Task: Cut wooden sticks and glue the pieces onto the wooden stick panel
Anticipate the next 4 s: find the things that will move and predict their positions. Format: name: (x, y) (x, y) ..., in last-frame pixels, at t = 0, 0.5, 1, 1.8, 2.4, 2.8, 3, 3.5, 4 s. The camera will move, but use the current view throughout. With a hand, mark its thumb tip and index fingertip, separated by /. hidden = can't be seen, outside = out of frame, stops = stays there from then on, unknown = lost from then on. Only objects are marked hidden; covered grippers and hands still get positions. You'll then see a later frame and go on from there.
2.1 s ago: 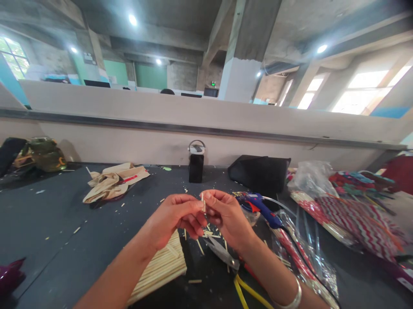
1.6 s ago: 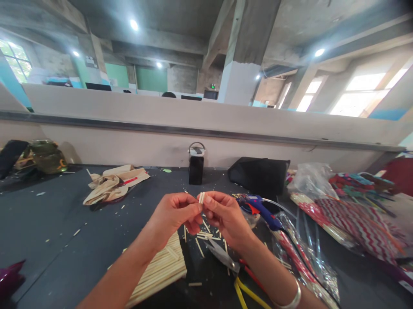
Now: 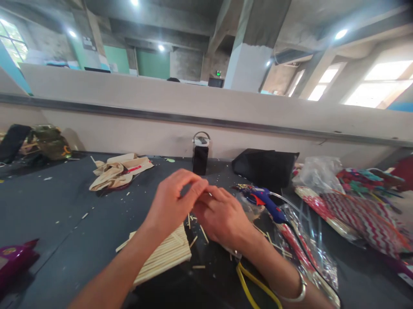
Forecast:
left hand: (202, 182)/(201, 189) (194, 177)/(194, 185) (198, 180)/(197, 191) (201, 184)/(198, 194) (205, 186)/(205, 195) (210, 191)/(211, 199) (210, 191)/(211, 200) (212, 191)/(212, 201) (212, 194)/(211, 202)
right hand: (197, 212)/(193, 211) (199, 208)/(199, 212) (193, 214)/(193, 215) (200, 221)/(199, 214) (205, 187)/(203, 192) (209, 187)/(207, 191) stops

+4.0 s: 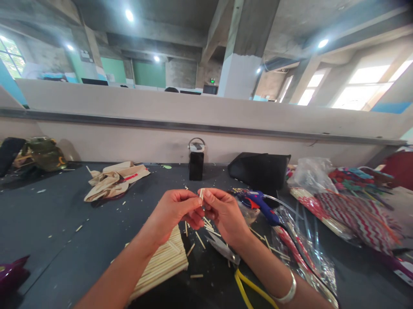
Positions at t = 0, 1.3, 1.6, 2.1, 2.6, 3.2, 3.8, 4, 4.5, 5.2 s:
short wooden stick piece: (201, 195) hidden hidden (221, 216) (216, 212) (195, 219) (196, 214) (196, 212) (197, 207) (197, 202)
longer wooden stick piece: hidden hidden hidden hidden hidden outside (207, 259) (208, 240) (201, 203) (200, 196)
left hand: (206, 200)/(206, 208) (209, 244)/(206, 249) (243, 279)/(245, 298) (230, 224)/(224, 241) (221, 218)/(218, 218) (200, 222)/(200, 231) (209, 245)/(208, 260) (213, 239)/(209, 254) (204, 208)/(205, 219) (205, 204)/(208, 208)
right hand: (204, 192)/(199, 195) (226, 230)/(228, 236) (247, 269)/(248, 275) (232, 231)/(234, 226) (230, 236)/(230, 231) (212, 300)/(210, 290) (216, 260)/(215, 269) (214, 238)/(207, 240) (207, 224)/(205, 197) (207, 219)/(203, 210)

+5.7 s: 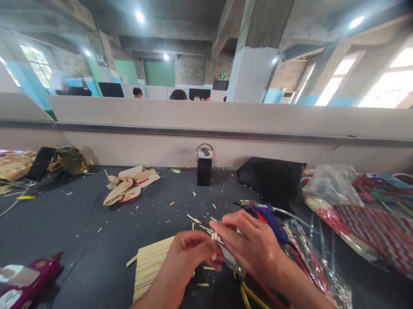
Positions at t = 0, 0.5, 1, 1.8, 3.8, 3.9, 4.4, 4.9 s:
yellow and red handled scissors: (242, 279) (242, 279) (242, 279) (242, 279) (242, 274) (243, 274) (254, 267) (234, 260)
short wooden stick piece: (213, 244) (210, 219) (202, 212) (204, 215) (205, 220) (203, 220) (208, 231) hidden
longer wooden stick piece: (216, 245) (213, 220) (204, 212) (207, 216) (208, 217) (205, 219) (211, 230) (214, 231)
left hand: (218, 242)/(222, 256) (213, 220)/(218, 222) (208, 213)/(210, 214) (210, 218)/(211, 220) (213, 224)/(215, 227) (209, 225)/(212, 228) (206, 238)/(212, 235) (205, 240)/(213, 248)
right hand: (224, 234)/(213, 226) (210, 231)/(213, 240) (211, 233)/(216, 232) (214, 229)/(216, 228) (270, 301)/(247, 262) (267, 305)/(247, 267) (244, 271)/(238, 247) (226, 272)/(222, 243)

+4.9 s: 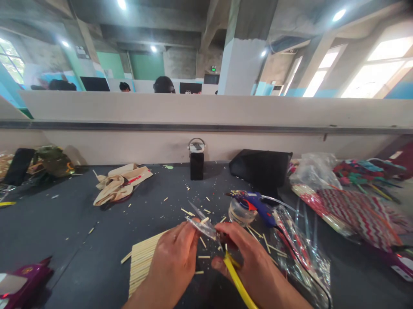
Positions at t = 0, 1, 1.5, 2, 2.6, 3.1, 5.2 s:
yellow and red handled scissors: (223, 246) (221, 252) (217, 253) (223, 259) (229, 275) (238, 278) (247, 273)
short wooden stick piece: hidden hidden (194, 233) (186, 241) (188, 259) (190, 279) outside
longer wooden stick piece: (203, 221) (197, 229) (195, 232) (190, 240) (192, 254) (195, 270) (140, 299)
left hand: (195, 231)/(203, 238) (191, 242)/(205, 244) (189, 239)/(197, 238) (192, 242)/(197, 253) (198, 263)/(200, 277) (197, 277)/(202, 284) (144, 307)/(147, 297)
right hand: (217, 259)/(213, 232) (222, 258)/(206, 237) (215, 259)/(206, 254) (218, 262)/(210, 256) (224, 277)/(214, 278) (232, 283)/(225, 279) (258, 276)/(248, 258)

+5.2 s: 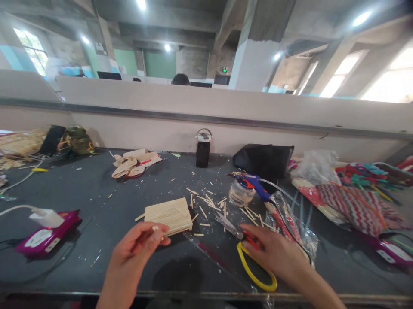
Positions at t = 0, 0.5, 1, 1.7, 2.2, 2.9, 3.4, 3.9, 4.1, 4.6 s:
blue hot glue gun: (256, 185) (258, 185) (261, 186) (226, 203) (196, 193) (178, 195) (177, 198) (181, 197) stops
short wooden stick piece: (155, 228) (124, 225) (132, 210) (125, 221) hidden hidden (124, 222) stops
longer wooden stick piece: (156, 228) (126, 226) (133, 211) (126, 221) (134, 216) (143, 210) (135, 201) (133, 200) (135, 199) (137, 200)
left hand: (160, 231)/(160, 230) (130, 227)/(129, 225) (138, 208)/(140, 211) (125, 223)/(130, 213) (139, 216)/(141, 219) (138, 215)/(141, 216) (137, 201)/(137, 199) (135, 199)/(134, 195) (135, 199)/(133, 195) (136, 200)/(133, 198)

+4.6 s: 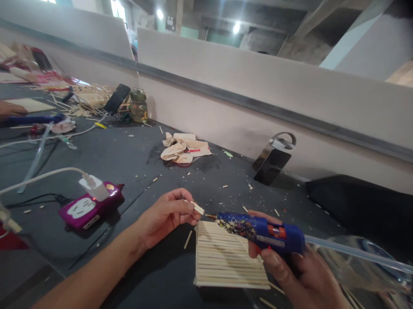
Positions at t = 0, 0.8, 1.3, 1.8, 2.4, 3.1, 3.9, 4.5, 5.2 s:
blue hot glue gun: (267, 233) (266, 231) (266, 231) (245, 230) (244, 229) (244, 229) (244, 230) (243, 230) (244, 233)
longer wooden stick piece: (197, 208) (198, 209) (198, 210) (188, 198) stops
left hand: (197, 208)/(190, 202) (197, 209)/(191, 204) (196, 210)/(191, 206) (188, 198)/(185, 195) (189, 202)/(186, 196) stops
right hand: (260, 247)/(251, 222) (259, 246)/(256, 254) (261, 246)/(257, 251) (245, 242)/(239, 238) (244, 242)/(238, 234) (243, 243)/(239, 237) (243, 243)/(238, 237) (244, 244)/(238, 238) (244, 246)/(242, 249)

